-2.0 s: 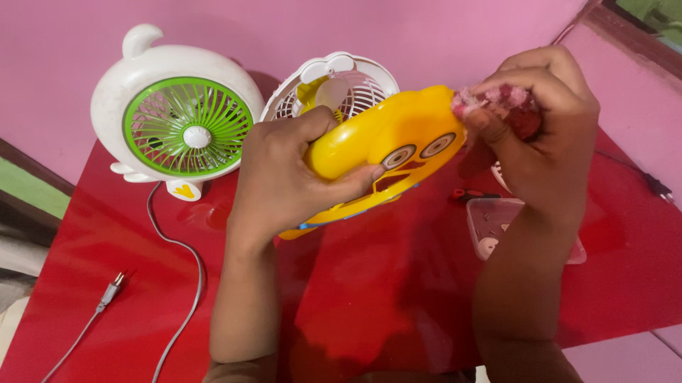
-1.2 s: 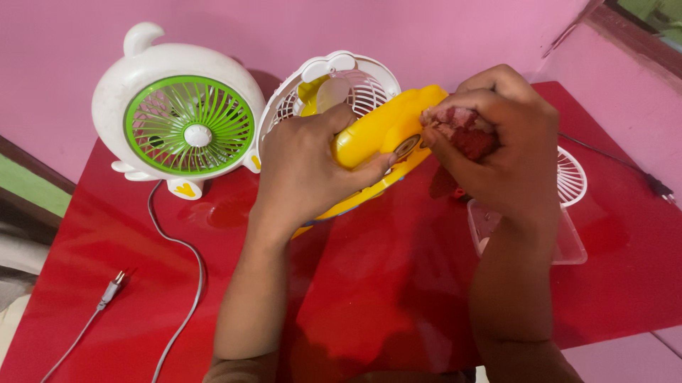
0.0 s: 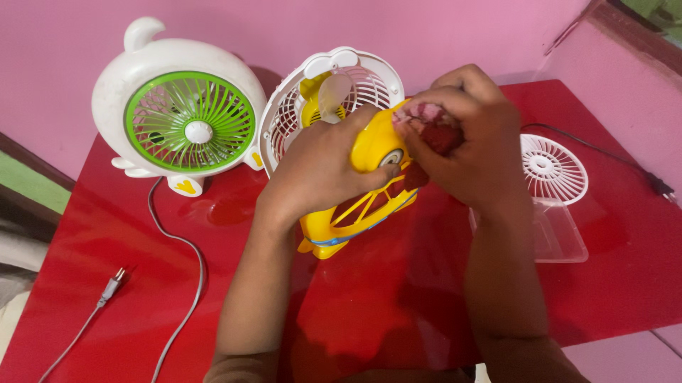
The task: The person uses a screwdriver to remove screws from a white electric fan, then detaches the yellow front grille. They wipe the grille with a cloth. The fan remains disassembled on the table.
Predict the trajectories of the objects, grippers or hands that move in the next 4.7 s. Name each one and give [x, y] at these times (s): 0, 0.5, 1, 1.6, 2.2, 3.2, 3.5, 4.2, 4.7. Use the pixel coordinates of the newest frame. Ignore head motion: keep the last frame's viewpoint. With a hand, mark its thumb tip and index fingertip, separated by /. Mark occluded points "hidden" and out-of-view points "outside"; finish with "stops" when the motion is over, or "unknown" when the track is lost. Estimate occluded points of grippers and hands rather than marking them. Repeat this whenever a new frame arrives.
yellow and blue cartoon fan grille: [364, 186] [364, 191] [364, 190] [374, 189] [352, 186] [361, 147] stops
red and pink cloth: [428, 128] [437, 129] [439, 130] [459, 117] [438, 108] [451, 91] [427, 106] [422, 98] [418, 99]
left hand: [395, 171]/[380, 114] [401, 182]/[389, 129] [401, 186]/[388, 138] [400, 188]/[387, 133] [357, 179]/[345, 123] [362, 129]/[309, 102] [388, 134]/[339, 106] [357, 90]/[332, 102] [364, 100]/[334, 109]
right hand: [400, 123]/[411, 109] [407, 128]/[415, 112] [405, 127]/[414, 108] [431, 112]/[441, 103] [410, 112]/[422, 100] [433, 85]/[461, 81] [406, 105]/[440, 86] [401, 87]/[430, 77] [397, 99]/[426, 87]

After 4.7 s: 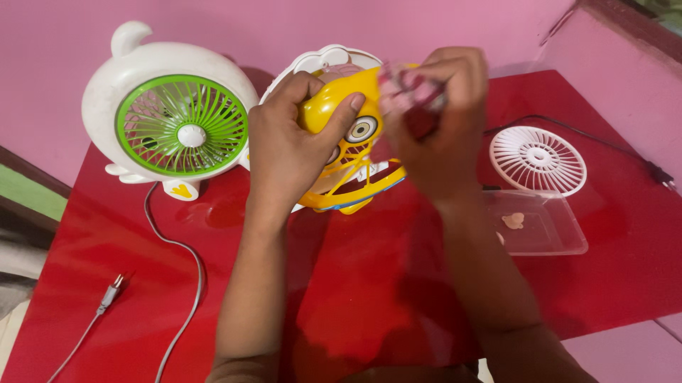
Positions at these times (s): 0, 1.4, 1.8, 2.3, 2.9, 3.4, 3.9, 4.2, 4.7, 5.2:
yellow and blue cartoon fan grille: [357, 144] [384, 140] [375, 135] [376, 137] [384, 137] [383, 137] [369, 184] [359, 189] [358, 186] [354, 177]
red and pink cloth: [411, 96] [482, 65] [436, 86] [432, 90] [445, 82] [429, 95] [434, 96] [415, 109] [416, 125] [415, 120]
left hand: [357, 98]/[327, 108] [348, 90]/[336, 105] [347, 89]/[359, 99] [365, 109]/[364, 106] [375, 122]/[384, 113] [367, 112]/[380, 106] [384, 150]/[377, 71] [375, 143]/[362, 59] [383, 165]/[384, 89] [372, 170]/[357, 149]
right hand: [390, 96]/[419, 84] [464, 47]/[496, 47] [413, 79]/[443, 75] [407, 84]/[438, 72] [420, 75]/[449, 70] [411, 91]/[434, 82] [412, 92]/[436, 82] [381, 169]/[405, 76] [387, 176]/[393, 83] [380, 167]/[393, 82]

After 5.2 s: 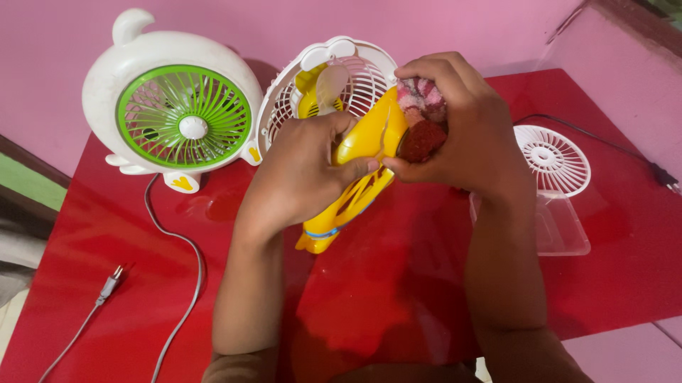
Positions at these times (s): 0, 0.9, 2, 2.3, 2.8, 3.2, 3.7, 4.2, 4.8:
yellow and blue cartoon fan grille: [359, 172] [371, 165] [390, 167] [399, 156] [401, 135] [391, 121] [403, 142] [418, 132] [411, 129]
red and pink cloth: [422, 115] [439, 105] [467, 123] [483, 82] [475, 85] [452, 91] [500, 84] [516, 76] [512, 64]
left hand: [377, 166]/[362, 144] [401, 147]/[382, 131] [419, 170]/[401, 150] [403, 147]/[394, 121] [372, 115]/[372, 108] [392, 116]/[385, 110] [406, 175]/[387, 147] [414, 172]/[382, 156] [412, 141]/[388, 127]
right hand: [386, 163]/[401, 76] [409, 161]/[418, 73] [425, 158]/[442, 99] [447, 110]/[490, 53] [446, 94]/[483, 75] [420, 96]/[463, 75] [463, 101]/[493, 51] [482, 87]/[497, 66] [490, 75]/[521, 47]

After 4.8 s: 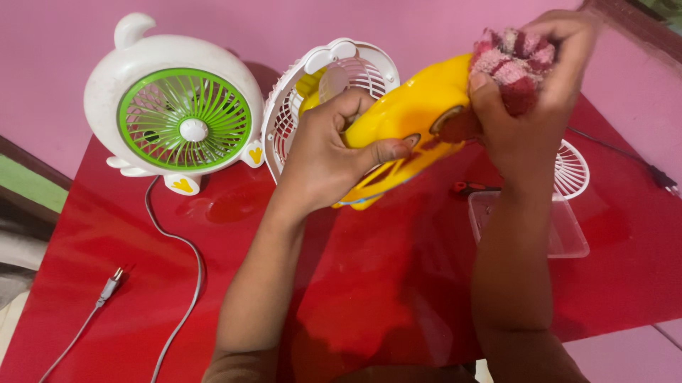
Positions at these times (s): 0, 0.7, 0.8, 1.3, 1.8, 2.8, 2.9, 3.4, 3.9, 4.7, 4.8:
yellow and blue cartoon fan grille: [410, 133] [399, 114] [397, 100] [393, 112] [385, 114] [388, 136] [414, 103] [378, 110] [376, 118] [377, 105] [375, 108]
red and pink cloth: [509, 70] [456, 92] [468, 88] [463, 99] [530, 60] [443, 96] [398, 122] [482, 52] [404, 83] [434, 72] [421, 79]
left hand: [411, 145]/[388, 131] [403, 153]/[371, 127] [394, 142]/[366, 120] [346, 113]/[332, 99] [321, 131]/[310, 109] [399, 143]/[378, 121] [392, 140]/[375, 114] [358, 123]/[340, 109] [368, 124]/[356, 107] [365, 118]/[348, 105] [365, 120]/[351, 103]
right hand: [488, 81]/[518, 54] [430, 91]/[450, 71] [441, 86]/[464, 63] [428, 101]/[458, 70] [516, 38]/[533, 29] [418, 110]/[454, 65] [387, 142]/[414, 92] [467, 53]/[498, 8] [407, 96]/[423, 67] [427, 92]/[456, 28] [411, 99]/[451, 43]

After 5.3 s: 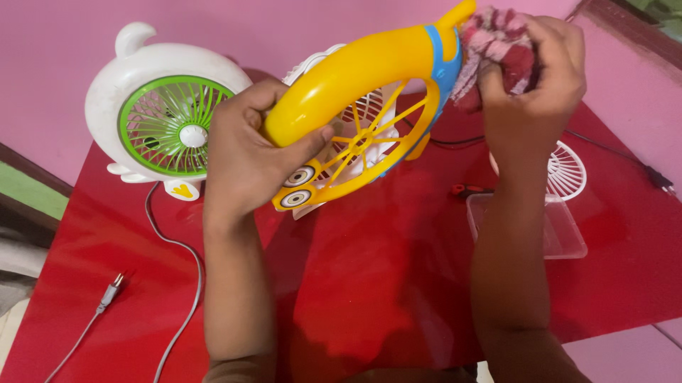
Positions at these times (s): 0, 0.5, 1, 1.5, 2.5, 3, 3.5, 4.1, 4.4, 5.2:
yellow and blue cartoon fan grille: [364, 119] [369, 113] [372, 111] [374, 113] [378, 142] [378, 161] [383, 165] [381, 131] [372, 139] [376, 139]
red and pink cloth: [496, 53] [483, 60] [466, 65] [519, 57] [473, 82] [461, 87] [464, 89] [459, 82] [395, 118] [444, 91]
left hand: [328, 131]/[319, 112] [334, 124]/[318, 107] [334, 121]/[315, 106] [323, 125]/[302, 107] [384, 139]/[352, 77] [389, 151]/[360, 109] [400, 155]/[368, 108] [348, 93]/[348, 97] [356, 94]/[351, 80] [350, 109]/[350, 95]
right hand: [493, 67]/[508, 23] [479, 69]/[499, 36] [463, 82]/[488, 52] [520, 58]/[540, 11] [463, 83]/[489, 61] [455, 95]/[478, 76] [454, 98]/[479, 81] [447, 83]/[475, 69] [388, 127]/[413, 96] [429, 100]/[462, 86]

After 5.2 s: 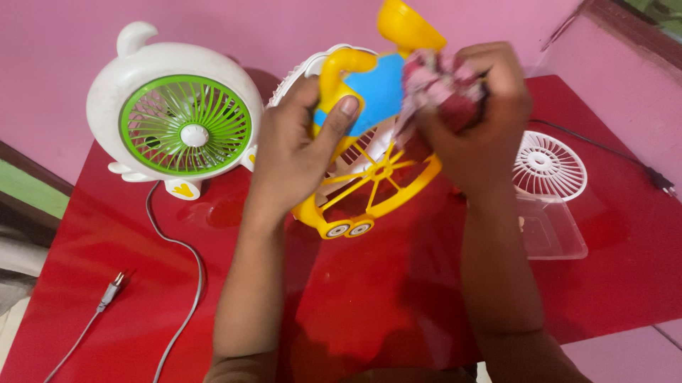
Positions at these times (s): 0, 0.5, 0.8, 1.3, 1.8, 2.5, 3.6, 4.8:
yellow and blue cartoon fan grille: [375, 138] [380, 128] [373, 123] [386, 123] [381, 113] [379, 120] [362, 123] [384, 107]
red and pink cloth: [442, 90] [459, 86] [476, 73] [465, 80] [491, 64] [480, 72] [454, 85] [530, 70]
left hand: [349, 108]/[348, 94] [368, 111]/[352, 78] [342, 102]/[331, 77] [373, 114]/[361, 80] [334, 103]/[336, 96] [347, 103]/[347, 92] [333, 94]/[327, 91] [271, 79]/[220, 34]
right hand: [427, 100]/[461, 85] [451, 83]/[479, 73] [464, 72]/[495, 62] [447, 81]/[482, 79] [475, 55]/[505, 52] [465, 68]/[500, 56] [444, 80]/[473, 69] [521, 47]/[555, 38]

